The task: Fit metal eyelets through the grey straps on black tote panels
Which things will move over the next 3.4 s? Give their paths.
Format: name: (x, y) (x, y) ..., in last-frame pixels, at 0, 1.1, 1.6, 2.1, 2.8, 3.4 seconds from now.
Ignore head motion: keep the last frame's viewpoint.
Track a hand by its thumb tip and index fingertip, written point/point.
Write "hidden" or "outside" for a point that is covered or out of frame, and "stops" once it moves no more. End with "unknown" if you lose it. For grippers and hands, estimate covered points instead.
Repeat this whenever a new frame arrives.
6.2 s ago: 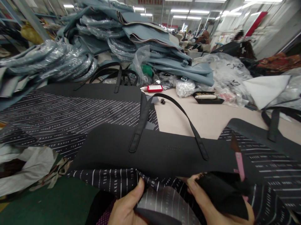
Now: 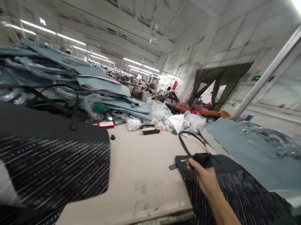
black tote panel with handle and striped lining: (223, 178) (155, 183) (100, 213) (105, 210) (113, 207) (112, 210)
black cloth: (203, 160) (173, 138) (139, 163) (153, 198) (155, 214) outside
pink-handled pointed tool: hidden hidden (149, 144) (158, 168) (161, 177) (164, 185)
right hand: (189, 160)/(189, 162) (161, 131)/(163, 132) (117, 166)/(123, 164) (130, 206)/(133, 203) outside/(136, 222) (136, 221)/(135, 221)

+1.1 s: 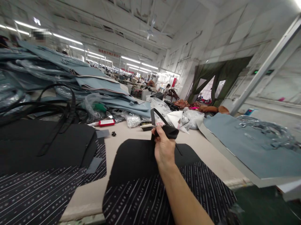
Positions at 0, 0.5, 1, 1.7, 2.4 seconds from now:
black tote panel with handle and striped lining: (153, 172) (105, 197) (110, 196) (117, 194) (116, 196)
black cloth: (169, 132) (137, 154) (152, 185) (154, 199) (153, 209)
pink-handled pointed tool: hidden (146, 137) (156, 160) (159, 168) (162, 175)
right hand: (158, 125)/(160, 127) (118, 156)/(123, 155) (131, 192)/(135, 191) (138, 211)/(137, 206) (137, 206)/(136, 206)

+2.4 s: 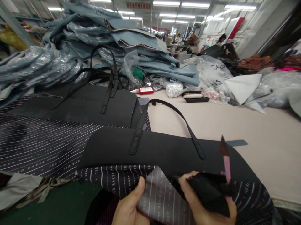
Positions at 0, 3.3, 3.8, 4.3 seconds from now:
black tote panel with handle and striped lining: (165, 162) (87, 116) (70, 120) (29, 129)
black cloth: (211, 193) (227, 108) stops
small dark metal eyelet: (154, 103) (154, 103) (155, 103) (149, 115)
left hand: (145, 176)/(154, 172) (48, 131)/(52, 122) unknown
right hand: (189, 180)/(186, 178) (213, 117)/(210, 117) (153, 105)/(155, 100) (147, 110)/(145, 110)

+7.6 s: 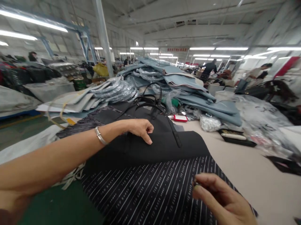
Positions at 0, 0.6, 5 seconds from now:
black tote panel with handle and striped lining: (150, 159) (172, 184) (152, 143)
left hand: (150, 145)/(146, 136) (180, 170)/(181, 170) unknown

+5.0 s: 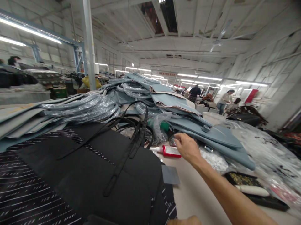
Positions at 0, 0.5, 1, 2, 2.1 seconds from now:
right hand: (175, 142)/(174, 141) (153, 157)/(151, 153) (166, 161)/(166, 164) (154, 159)/(150, 157) (156, 161)/(152, 157)

